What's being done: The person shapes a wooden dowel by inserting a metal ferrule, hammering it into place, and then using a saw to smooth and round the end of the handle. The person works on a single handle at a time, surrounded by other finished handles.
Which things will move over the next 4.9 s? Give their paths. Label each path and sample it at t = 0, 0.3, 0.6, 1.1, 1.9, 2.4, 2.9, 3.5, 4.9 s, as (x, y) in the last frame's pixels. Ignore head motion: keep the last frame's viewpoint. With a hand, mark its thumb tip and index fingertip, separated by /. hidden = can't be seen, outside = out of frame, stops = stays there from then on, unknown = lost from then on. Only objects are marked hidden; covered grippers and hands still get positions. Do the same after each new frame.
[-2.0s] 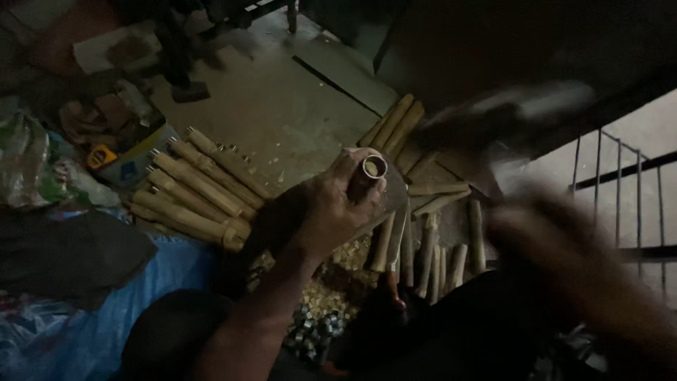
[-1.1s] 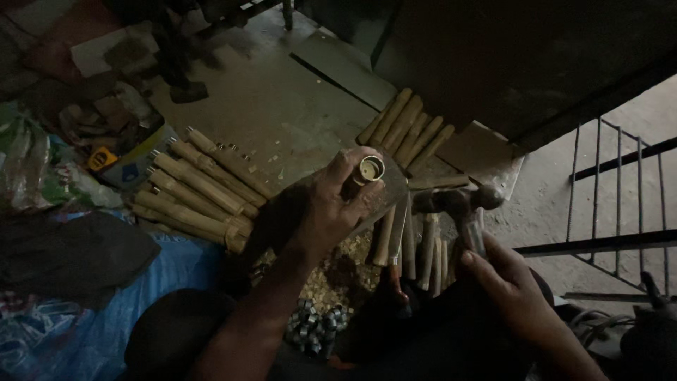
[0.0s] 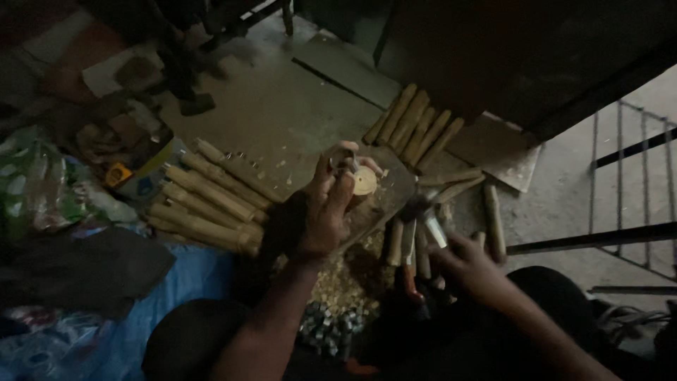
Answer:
wooden handle dowel: (357, 197) (361, 206) (364, 201) (357, 234) (347, 276) (336, 256) (351, 222) (350, 217) (311, 194)
metal ferrule ring: (346, 165) (346, 168) (354, 172) (355, 178) (394, 217) (393, 205) (388, 211) (385, 218) (352, 228)
ball-peen hammer: (433, 228) (379, 273) (365, 268) (369, 278) stops
long blade with orange handle: (409, 241) (409, 241) (409, 241) (409, 241) (409, 241) (409, 241) (409, 241) (409, 241) (407, 226)
left hand: (344, 175)/(355, 147) (348, 181)/(358, 154) (360, 187)/(368, 158) (363, 196)/(368, 175) (349, 227)/(355, 218) (347, 201)/(359, 191) (374, 213)/(359, 184) (373, 218)/(352, 178) (333, 183)/(325, 181)
right hand: (435, 250)/(434, 247) (386, 286)/(391, 278) (362, 292)/(367, 272) (414, 192)/(408, 180) (399, 211)/(402, 189) (394, 219)/(395, 191) (389, 223)/(391, 200) (386, 216)/(391, 202) (391, 257)/(410, 252)

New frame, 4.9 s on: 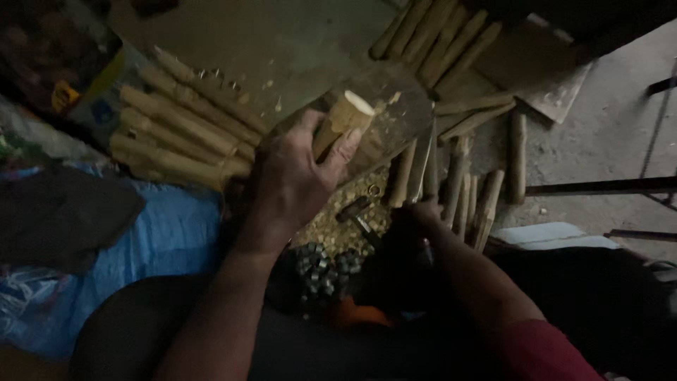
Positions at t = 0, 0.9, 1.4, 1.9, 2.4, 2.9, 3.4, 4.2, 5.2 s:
wooden handle dowel: (323, 143) (318, 169) (311, 167) (305, 167) (317, 165) (326, 142) (308, 142) (300, 189) (305, 133)
long blade with orange handle: (421, 169) (507, 81) (394, 93) (382, 96) (391, 93) (431, 102) (379, 94) (366, 143) (377, 87)
left hand: (354, 132)/(341, 124) (381, 139)/(357, 122) (385, 139)/(361, 127) (382, 139)/(356, 122) (316, 167)/(317, 158) (324, 154)/(324, 132) (297, 160)/(308, 140) (301, 149)/(311, 129) (300, 143)/(301, 142)
right hand: (402, 204)/(422, 199) (453, 170)/(452, 165) (405, 170)/(405, 163) (401, 172)/(400, 167) (409, 161)/(408, 153) (423, 175)/(422, 168) (389, 175)/(396, 168) (399, 184)/(406, 160) (398, 178)/(405, 171)

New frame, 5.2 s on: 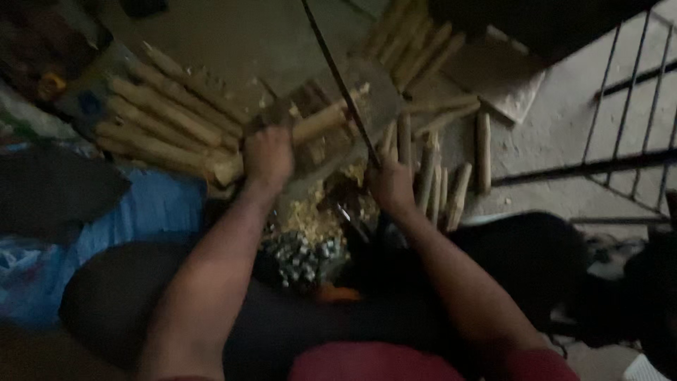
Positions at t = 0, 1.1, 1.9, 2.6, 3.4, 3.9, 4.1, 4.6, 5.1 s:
wooden handle dowel: (286, 138) (308, 113) (297, 157) (289, 152) (286, 155) (284, 147) (289, 152) (289, 164) (306, 116)
long blade with orange handle: (345, 93) (436, 90) (357, 110) (361, 107) (354, 108) (380, 124) (356, 136) (339, 110) (433, 88)
left hand: (281, 147)/(283, 146) (287, 136)/(283, 112) (291, 144)/(292, 138) (280, 157)/(283, 150) (280, 160)/(282, 155) (269, 137)/(266, 130) (269, 130)/(272, 112) (279, 169)/(281, 160) (277, 127)/(279, 112)
right hand: (370, 176)/(376, 170) (385, 182)/(390, 177) (370, 169)/(377, 162) (368, 181)/(369, 168) (367, 188)/(369, 170) (381, 177)/(382, 167) (374, 182)/(373, 175) (375, 179)/(376, 171) (402, 169)/(402, 169)

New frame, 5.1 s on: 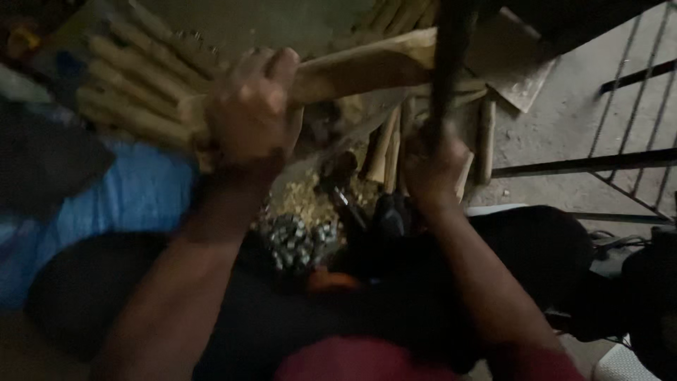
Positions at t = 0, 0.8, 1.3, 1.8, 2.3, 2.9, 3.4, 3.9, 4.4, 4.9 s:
wooden handle dowel: (315, 81) (317, 88) (289, 107) (290, 125) (288, 122) (284, 120) (282, 120) (310, 92) (302, 101) (297, 124)
long blade with orange handle: (449, 58) (441, 60) (360, 64) (390, 71) (367, 75) (360, 80) (359, 82) (429, 84) (403, 85) (359, 78)
left hand: (284, 92)/(286, 76) (289, 90)/(284, 94) (279, 121)/(283, 109) (284, 135)/(287, 122) (287, 142)/(285, 122) (277, 140)/(286, 118) (279, 141)/(281, 120) (282, 107)/(288, 94) (281, 138)/(281, 117) (283, 127)/(287, 112)
right hand: (411, 143)/(410, 144) (409, 135)/(413, 123) (381, 162)/(385, 153) (382, 146)/(389, 143) (372, 152)/(375, 138) (369, 152)/(373, 132) (371, 152)/(374, 140) (394, 145)/(396, 121) (389, 150)/(388, 153) (382, 151)/(383, 152)

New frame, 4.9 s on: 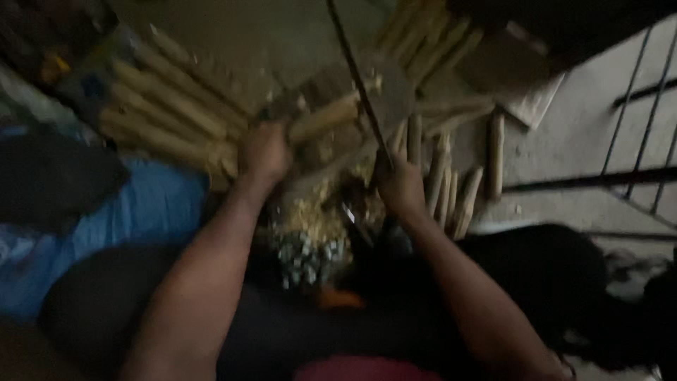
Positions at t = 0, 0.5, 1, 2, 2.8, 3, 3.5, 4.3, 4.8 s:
wooden handle dowel: (294, 132) (285, 128) (277, 129) (276, 147) (277, 141) (278, 140) (279, 141) (282, 142) (284, 134)
long blade with orange handle: (359, 85) (350, 85) (353, 93) (372, 75) (345, 86) (347, 86) (348, 88) (353, 90) (385, 104)
left hand: (279, 136)/(283, 119) (273, 146)/(275, 133) (268, 147)/(266, 146) (263, 154)/(269, 143) (270, 156)/(270, 149) (271, 157)/(270, 148) (274, 157)/(277, 144) (276, 159)/(277, 144) (268, 141)/(272, 120)
right hand: (383, 160)/(384, 161) (377, 179)/(376, 178) (381, 188)/(386, 159) (371, 174)/(380, 165) (366, 180)/(369, 157) (370, 181)/(368, 158) (370, 177)/(369, 164) (372, 178)/(372, 162) (385, 161)/(390, 153)

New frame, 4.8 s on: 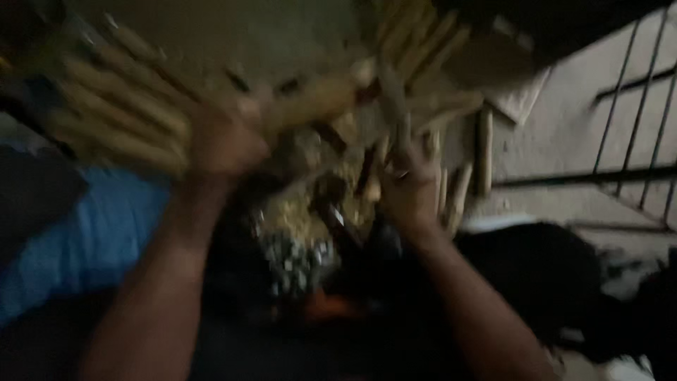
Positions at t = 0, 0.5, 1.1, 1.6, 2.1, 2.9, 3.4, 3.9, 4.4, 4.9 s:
wooden handle dowel: (277, 114) (292, 98) (276, 130) (274, 151) (269, 119) (304, 103) (270, 123) (275, 165) (278, 114) (274, 114)
long blade with orange handle: (389, 85) (407, 93) (354, 94) (348, 96) (355, 77) (422, 85) (348, 85) (344, 121) (353, 71) (361, 60)
left hand: (259, 120)/(264, 98) (258, 124)/(265, 104) (265, 114)/(263, 84) (266, 117)/(260, 105) (255, 134)/(263, 120) (265, 111)/(263, 96) (252, 133)/(265, 109) (263, 94)/(273, 68) (259, 121)/(265, 106) (259, 128)/(266, 106)
right hand: (386, 148)/(391, 139) (389, 166)/(394, 153) (378, 160)/(383, 156) (379, 168)/(384, 173) (374, 168)/(374, 165) (396, 163)/(408, 134) (376, 179)/(376, 159) (386, 155)/(385, 154) (374, 172)/(385, 157) (369, 162)/(378, 139)

